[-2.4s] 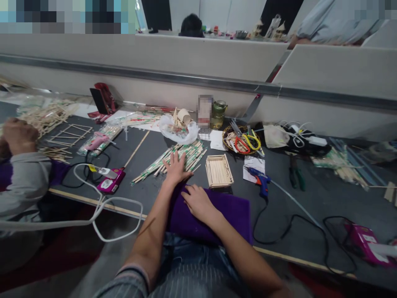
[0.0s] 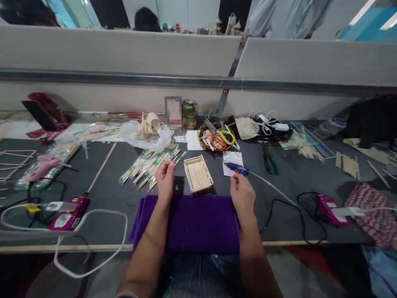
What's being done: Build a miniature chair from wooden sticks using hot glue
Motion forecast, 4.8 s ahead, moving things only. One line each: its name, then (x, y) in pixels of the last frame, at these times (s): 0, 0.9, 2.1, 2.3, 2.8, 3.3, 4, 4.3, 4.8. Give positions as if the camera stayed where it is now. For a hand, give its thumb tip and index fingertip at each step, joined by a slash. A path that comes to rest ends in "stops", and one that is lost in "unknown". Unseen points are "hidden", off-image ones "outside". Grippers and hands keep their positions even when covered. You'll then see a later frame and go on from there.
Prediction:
miniature wooden stick chair: (198, 175) (188, 169) (182, 166) stops
blue hot glue gun: (239, 170) (222, 171) (219, 175) stops
left hand: (172, 161)/(175, 165) (186, 180)/(183, 173) (176, 172)/(176, 171) stops
right hand: (232, 179)/(231, 178) (222, 178)/(228, 178) (194, 169)/(194, 167) (195, 169)/(195, 166) (196, 170)/(194, 168) (196, 170)/(194, 169) (196, 170)/(195, 168) (198, 168)/(204, 160) (219, 157)/(230, 150)

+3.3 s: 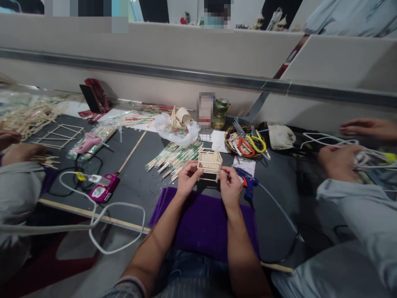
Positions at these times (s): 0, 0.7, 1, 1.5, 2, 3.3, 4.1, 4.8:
left hand: (203, 169)/(202, 168) (203, 169)/(202, 169) (203, 170)/(202, 168) (203, 170)/(202, 169) (202, 170)/(200, 171) (204, 166)/(207, 163) (202, 163)/(197, 160) (189, 158)/(187, 165)
right hand: (222, 171)/(219, 169) (222, 171)/(220, 168) (225, 170)/(231, 162) (250, 162)/(260, 157) (269, 159)/(271, 158) (222, 169)/(220, 163) (221, 168)/(219, 167) (220, 176)/(216, 177)

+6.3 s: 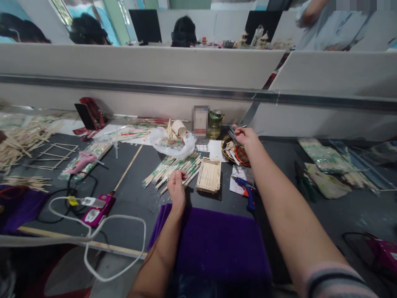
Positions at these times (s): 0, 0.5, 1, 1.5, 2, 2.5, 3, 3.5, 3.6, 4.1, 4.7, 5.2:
miniature wooden stick chair: (209, 176) (209, 176) (209, 176) (208, 176) (210, 175) (209, 172) (209, 172) (208, 175) (207, 174) (210, 176) (219, 173) (213, 168)
blue hot glue gun: (247, 190) (247, 190) (247, 190) (247, 190) (247, 190) (247, 190) (247, 190) (247, 190) (247, 190) (253, 190) (270, 188) (262, 183)
left hand: (179, 169)/(187, 174) (196, 176)/(195, 171) (207, 197)/(201, 169) (203, 192)/(200, 170) (205, 189)/(202, 171) (204, 179)/(202, 173) (204, 176)/(202, 172) (202, 178)/(200, 175) (199, 177)/(198, 174) (201, 178)/(199, 176) (210, 175)/(209, 173) (204, 172)/(203, 171)
right hand: (240, 126)/(242, 121) (216, 183)/(215, 179) (225, 190)/(225, 187) (204, 212)/(201, 214) (193, 202)/(187, 202) (208, 194)/(203, 192) (220, 180)/(222, 171) (221, 188)/(223, 176) (229, 193)/(228, 183) (256, 199)/(258, 192) (273, 178)/(275, 173) (237, 161)/(241, 158)

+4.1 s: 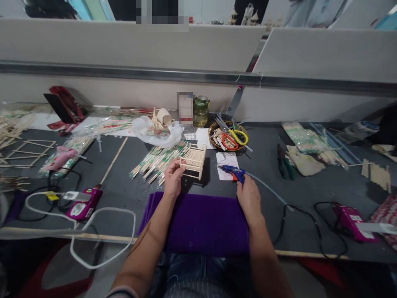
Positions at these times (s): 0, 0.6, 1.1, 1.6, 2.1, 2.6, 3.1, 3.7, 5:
miniature wooden stick chair: (193, 162) (201, 159) (195, 153) (196, 151) (194, 153) (195, 155) (194, 155) stops
blue hot glue gun: (236, 173) (248, 170) (241, 166) stops
left hand: (186, 166)/(183, 164) (194, 162)/(193, 160) (188, 160)/(187, 159) (190, 158)/(190, 157) (190, 158)/(190, 156) (191, 158)/(191, 155) (189, 158)/(189, 154) (189, 157)/(189, 154) (190, 155)/(190, 160)
right hand: (240, 182)/(243, 176) (254, 160)/(257, 156) (222, 148)/(226, 145) (220, 140)/(219, 142) (219, 142)/(218, 141) (221, 140)/(222, 140) (224, 135)/(222, 133) (223, 144)/(216, 140) (199, 153)/(195, 148)

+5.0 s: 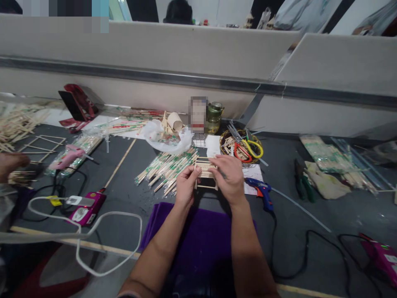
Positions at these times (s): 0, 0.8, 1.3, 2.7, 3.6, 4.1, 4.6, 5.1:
miniature wooden stick chair: (207, 173) (209, 172) (208, 172) (207, 172) (211, 172) (209, 174) (221, 181) (216, 179)
short wooden stick piece: (210, 161) (218, 160) (216, 161) (214, 162) (221, 164) hidden hidden hidden
left hand: (202, 167)/(201, 171) (202, 167)/(200, 172) (203, 168)/(200, 172) (203, 168)/(200, 171) (205, 168)/(201, 169) (204, 168)/(199, 170) (214, 179)/(210, 182) (207, 174)/(204, 176)
right hand: (212, 166)/(208, 161) (222, 164)/(223, 160) (217, 166)/(219, 160) (213, 170)/(210, 168) (226, 166)/(221, 168) (239, 165)/(236, 164) (216, 157)/(213, 154) (234, 135)/(230, 142)

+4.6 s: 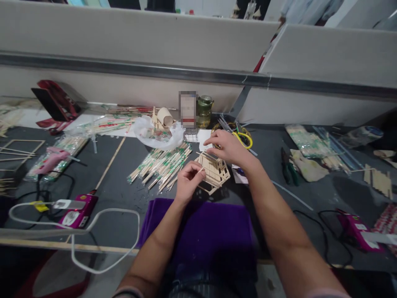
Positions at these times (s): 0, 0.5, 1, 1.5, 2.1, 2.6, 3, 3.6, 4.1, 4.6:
miniature wooden stick chair: (213, 172) (208, 170) (172, 155) (196, 159) (206, 165) stops
blue hot glue gun: (252, 177) (252, 177) (252, 177) (252, 177) (252, 177) (251, 177) (252, 175) (271, 175) (262, 174) (261, 175)
left hand: (206, 170)/(203, 174) (199, 166)/(197, 169) (152, 159)/(155, 161) (184, 163)/(181, 160) (198, 164)/(196, 162) stops
right hand: (207, 149)/(204, 147) (223, 126)/(220, 134) (184, 176)/(182, 169) (201, 176)/(199, 169) (250, 183)/(255, 181) (252, 183)/(253, 177) (252, 182)/(250, 183) (263, 182)/(266, 177) (260, 181)/(265, 176) (253, 178)/(262, 178)

